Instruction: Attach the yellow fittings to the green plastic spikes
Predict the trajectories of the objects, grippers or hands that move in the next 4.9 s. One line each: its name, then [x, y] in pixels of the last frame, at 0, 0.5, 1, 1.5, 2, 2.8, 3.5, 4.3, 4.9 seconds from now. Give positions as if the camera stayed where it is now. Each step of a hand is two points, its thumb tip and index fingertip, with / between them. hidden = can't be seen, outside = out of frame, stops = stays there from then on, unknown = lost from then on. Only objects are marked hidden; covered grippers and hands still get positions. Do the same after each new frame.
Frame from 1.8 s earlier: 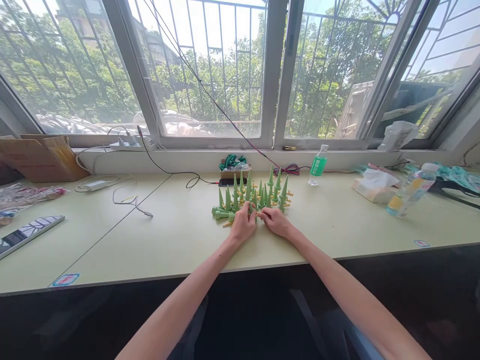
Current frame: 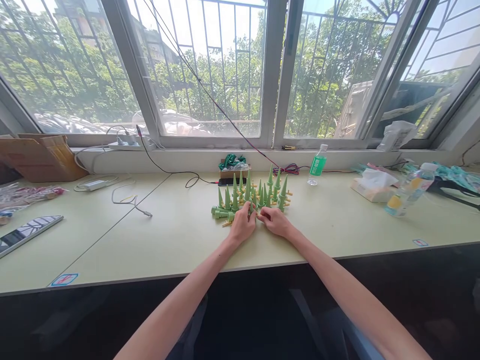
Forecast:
green plastic spike: [252, 210] [253, 210] [253, 210] [253, 211] [254, 210] [256, 210] [256, 210] [261, 203] [260, 198]
left hand: [256, 212]/[256, 211] [256, 212]/[256, 211] [256, 213]/[256, 211] [254, 216]/[257, 208] [254, 214]/[257, 205] [255, 211]/[259, 213] [255, 211]/[259, 214] [258, 214]/[261, 215] [257, 217]/[260, 221]

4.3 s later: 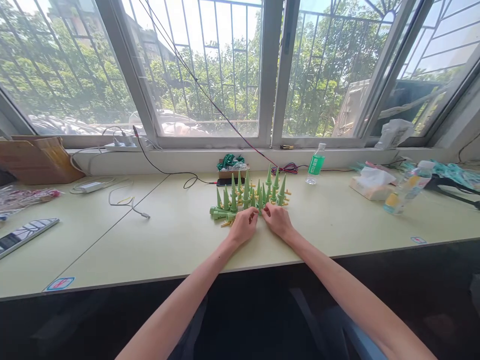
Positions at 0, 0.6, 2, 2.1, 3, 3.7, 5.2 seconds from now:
green plastic spike: [223, 215] [223, 215] [238, 215] [238, 216] [257, 203] [266, 204] [253, 211]
left hand: [257, 214]/[260, 215] [256, 217]/[260, 220] [233, 223]/[232, 217] [233, 223]/[231, 218] [253, 211]/[254, 205] [262, 220]/[260, 207] [256, 213]/[251, 218]
right hand: [264, 210]/[266, 215] [260, 210]/[263, 216] [257, 218]/[261, 225] [257, 219]/[261, 225] [262, 204]/[261, 213] [267, 203]/[266, 205] [259, 221]/[262, 222]

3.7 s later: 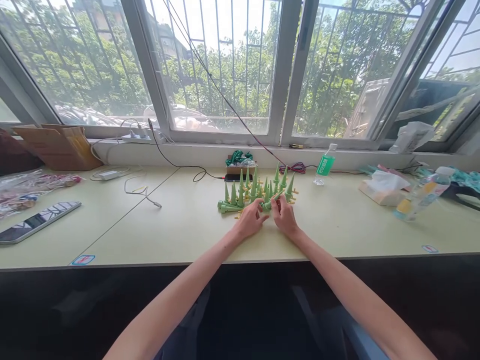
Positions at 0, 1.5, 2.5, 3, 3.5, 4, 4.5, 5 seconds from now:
green plastic spike: [271, 201] [259, 207] [266, 206] [266, 204] [262, 212] stops
small yellow fitting: hidden hidden [269, 204] [272, 204] [266, 207] [263, 209] stops
left hand: [267, 216]/[265, 203] [261, 209]/[256, 214] [271, 220]/[270, 224] [271, 214]/[266, 215] [262, 203]/[256, 215] [261, 202]/[256, 214] [260, 204]/[255, 215] [262, 207]/[258, 215]
right hand: [273, 200]/[272, 202] [264, 217]/[267, 218] [270, 205]/[270, 208] [274, 200]/[274, 205] [266, 206]/[271, 213] [265, 209]/[270, 215] [263, 212]/[268, 217] [264, 214]/[268, 218]

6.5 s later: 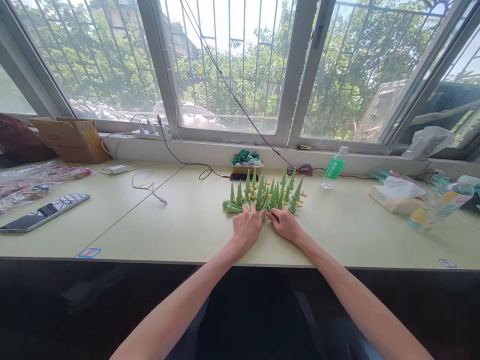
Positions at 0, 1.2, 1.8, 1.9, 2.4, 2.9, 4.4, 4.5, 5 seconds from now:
left hand: [265, 210]/[254, 211] [239, 208]/[244, 206] [253, 212]/[252, 217] [255, 212]/[254, 217] [263, 216]/[262, 217] [263, 216]/[262, 218] [270, 221]/[265, 221] stops
right hand: [269, 214]/[274, 222] [269, 215]/[274, 222] [269, 215]/[275, 222] [269, 215]/[275, 223] [270, 214]/[274, 222] [270, 216]/[271, 222] [272, 216]/[274, 225] [272, 217]/[273, 225] [272, 214]/[265, 208]

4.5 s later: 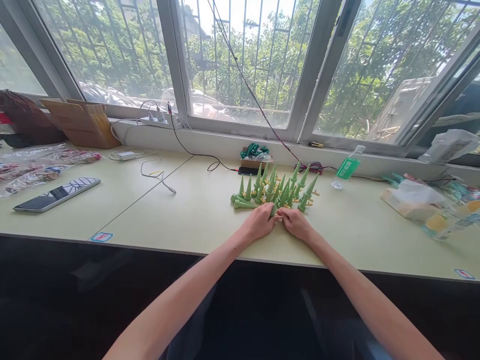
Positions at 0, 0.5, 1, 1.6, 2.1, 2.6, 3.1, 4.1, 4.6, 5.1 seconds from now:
green plastic spike: [274, 210] [272, 210] [273, 209] [271, 209] [270, 207] [276, 200] [276, 200] [271, 204] stops
small yellow fitting: [278, 216] [277, 215] [277, 215] [276, 213] [274, 213] [280, 205] [283, 204] [275, 209] stops
left hand: [278, 217]/[273, 217] [277, 214]/[271, 217] [277, 215]/[270, 218] [276, 214]/[271, 217] [274, 210]/[269, 215] [257, 193]/[259, 196] [247, 202]/[252, 206] [271, 212]/[269, 212] stops
right hand: [280, 213]/[281, 221] [280, 210]/[272, 204] [281, 210]/[278, 200] [281, 212]/[273, 212] [277, 214]/[274, 216] [282, 206]/[285, 213] [283, 205]/[284, 211] [278, 210]/[279, 218] [278, 211]/[283, 221] [277, 209]/[278, 216]

